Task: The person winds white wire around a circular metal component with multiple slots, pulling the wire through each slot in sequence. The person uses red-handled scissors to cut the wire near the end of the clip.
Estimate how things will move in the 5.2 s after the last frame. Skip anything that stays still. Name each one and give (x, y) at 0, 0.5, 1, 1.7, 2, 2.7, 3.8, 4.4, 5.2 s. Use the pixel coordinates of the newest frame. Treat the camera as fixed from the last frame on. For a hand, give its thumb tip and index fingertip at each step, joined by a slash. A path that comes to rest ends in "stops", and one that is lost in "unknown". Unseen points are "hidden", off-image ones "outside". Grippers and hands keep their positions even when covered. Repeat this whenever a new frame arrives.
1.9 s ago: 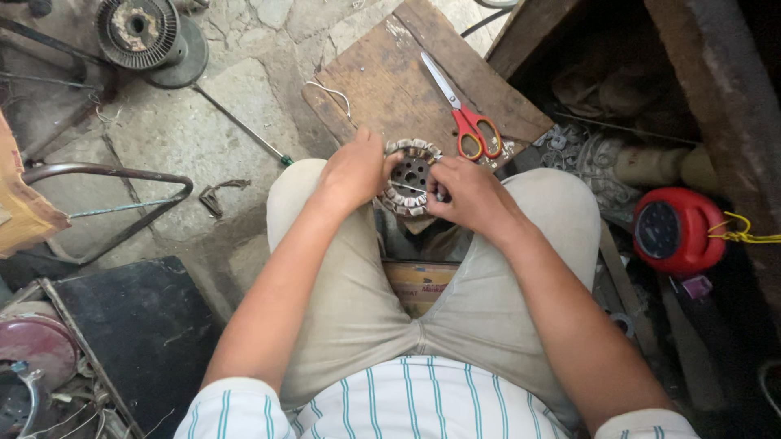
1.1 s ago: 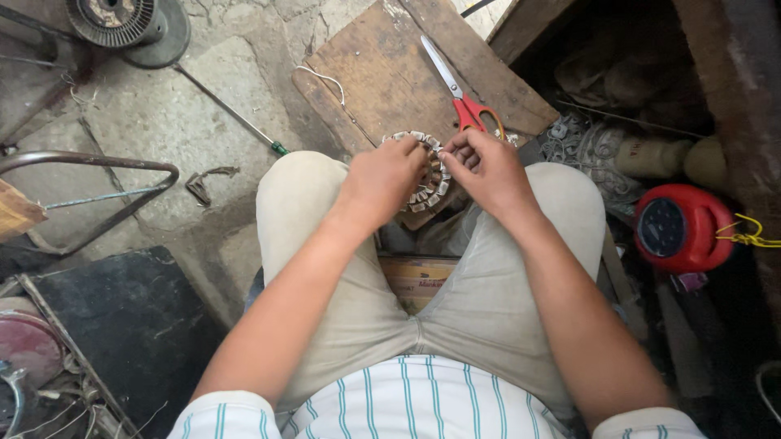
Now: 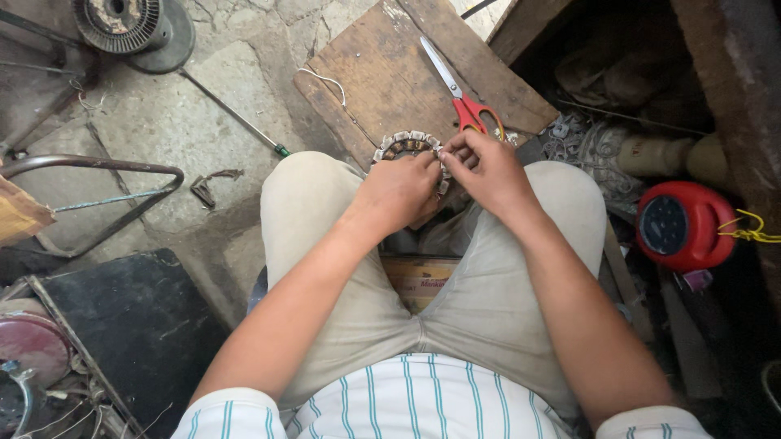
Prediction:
white wire: (342, 98) (341, 96) (340, 145) (293, 104) (304, 72) (348, 114) (347, 112) (347, 110) (355, 117)
left hand: (435, 194)/(431, 174) (426, 192)/(426, 185) (399, 134)/(416, 166) (227, 47)/(243, 35) (302, 92)/(292, 81) (411, 178)/(417, 169) (430, 189)/(429, 179) (295, 50)/(309, 116) (342, 90)/(326, 68)
right hand: (445, 157)/(448, 151) (446, 155)/(449, 150) (432, 175)/(435, 171) (561, 129)/(525, 138) (437, 180)/(441, 172) (449, 163)/(461, 157) (447, 163)/(457, 156) (562, 126)/(490, 184) (432, 196)/(438, 185)

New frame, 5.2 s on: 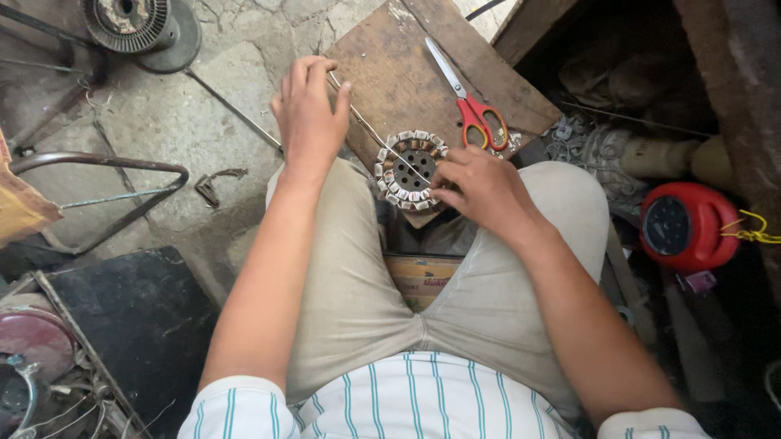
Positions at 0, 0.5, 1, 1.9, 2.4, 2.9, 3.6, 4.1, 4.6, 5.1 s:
white wire: (360, 117) (366, 122) (358, 111) (359, 107) (360, 107) (359, 108) (359, 116) (368, 124) (405, 173) (414, 140)
left hand: (348, 90)/(332, 68) (398, 108)/(400, 99) (429, 166)/(430, 144) (433, 185)/(434, 182) (426, 177)/(426, 165) (432, 188)/(427, 174) (434, 161)/(427, 173) (424, 141)/(413, 179) (424, 140)/(407, 176) (390, 102)/(386, 141)
right hand: (435, 196)/(441, 185) (434, 193)/(441, 182) (441, 180)/(451, 170) (451, 168)/(458, 158) (444, 194)/(450, 178) (435, 173)/(439, 173) (458, 151)/(451, 174) (455, 178)/(439, 195) (462, 196)/(461, 214) (462, 180)/(461, 199)

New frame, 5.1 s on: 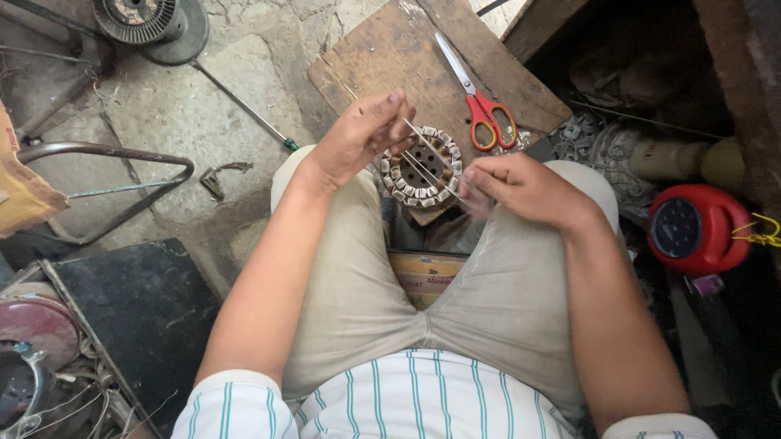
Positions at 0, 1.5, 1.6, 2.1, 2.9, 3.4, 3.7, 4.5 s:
white wire: (417, 134) (352, 110) (352, 111) (355, 111) (359, 111) stops
left hand: (394, 95)/(390, 135) (418, 189)/(429, 176) (421, 189)/(432, 184) (426, 192)/(426, 184) (421, 192)/(428, 174) (423, 196)/(419, 187) (424, 184)/(426, 176) (433, 181)/(436, 151)
right hand: (466, 175)/(464, 195) (438, 182)/(438, 179) (452, 160)/(451, 159) (450, 184)/(453, 177) (434, 193)/(441, 188) (439, 199)/(442, 189) (435, 193)/(443, 190) (434, 184)/(440, 183)

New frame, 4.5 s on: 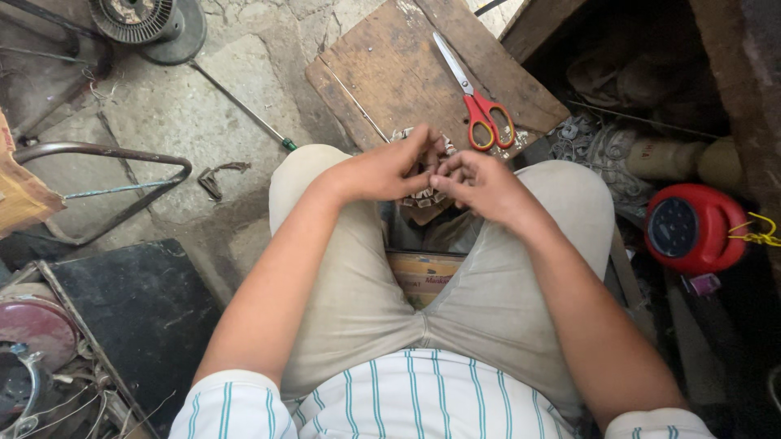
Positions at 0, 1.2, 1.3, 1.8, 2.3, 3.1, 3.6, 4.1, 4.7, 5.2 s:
circular slotted metal stator: (419, 167) (419, 167) (419, 167) (419, 166) (419, 165) (419, 165) (417, 166) (418, 163) (430, 153) (435, 153)
white wire: (364, 112) (365, 116) (365, 115) (364, 112) (364, 111) (396, 59) (391, 66) (377, 72) (385, 55) (379, 72)
left hand: (434, 180)/(436, 150) (426, 167)/(434, 158) (423, 166)/(429, 157) (417, 165)/(437, 142) (413, 139)/(414, 124) (348, 59)/(357, 49) (401, 120)/(395, 104) (404, 130)/(381, 131) (403, 95)/(386, 84) (425, 171)/(443, 140)
right hand: (435, 183)/(440, 181) (451, 159)/(433, 170) (453, 153)/(441, 173) (472, 152)/(438, 149) (465, 177)/(426, 136) (645, 96)/(633, 52) (431, 195)/(437, 189) (432, 187)/(442, 182) (454, 170)/(465, 159) (463, 168)/(470, 153)

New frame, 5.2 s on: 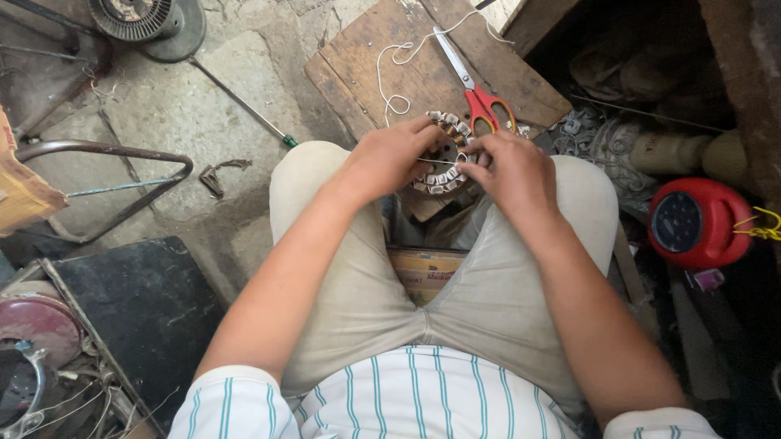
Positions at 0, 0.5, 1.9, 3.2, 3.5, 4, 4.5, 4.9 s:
white wire: (379, 71) (379, 71) (379, 71) (380, 69) (430, 112) (370, 78) (359, 56) (392, 79)
left hand: (426, 171)/(444, 140) (430, 180)/(445, 146) (440, 187)/(452, 158) (436, 169)/(436, 162) (450, 182)/(455, 180) (286, 37)/(321, 18) (287, 34)/(303, 26) (382, 78)/(372, 67)
right hand: (464, 167)/(472, 152) (461, 160)/(470, 149) (451, 179)/(458, 178) (449, 155)/(452, 174) (589, 89)/(501, 135) (452, 183)/(448, 194) (582, 91)/(553, 83) (458, 169)/(463, 162)

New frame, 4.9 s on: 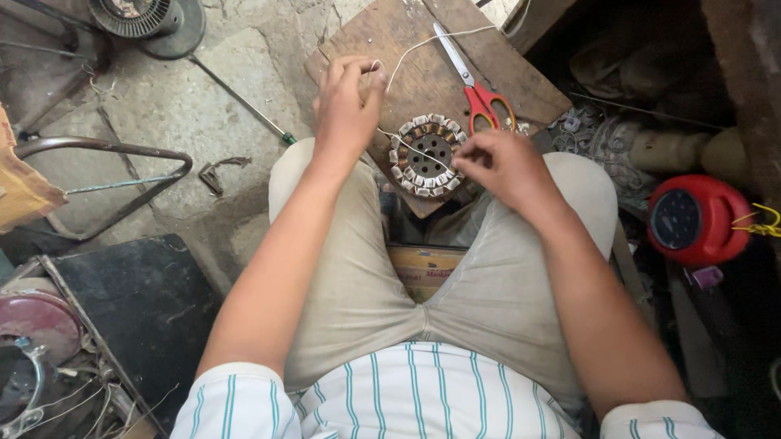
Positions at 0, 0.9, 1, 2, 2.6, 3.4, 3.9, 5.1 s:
white wire: (393, 76) (390, 86) (390, 86) (390, 86) (389, 87) (419, 102) (373, 107) (350, 66)
left hand: (383, 75)/(373, 64) (440, 180)/(453, 165) (441, 177)/(448, 171) (446, 178)/(443, 157) (432, 174)/(438, 151) (391, 72)/(405, 75) (345, 43)/(315, 21) (430, 133)/(435, 121)
right hand: (458, 166)/(463, 159) (470, 133)/(475, 129) (465, 139)/(469, 132) (450, 169)/(452, 172) (453, 181)/(461, 172) (524, 127)/(462, 158) (462, 244)/(441, 246) (453, 173)/(458, 169)

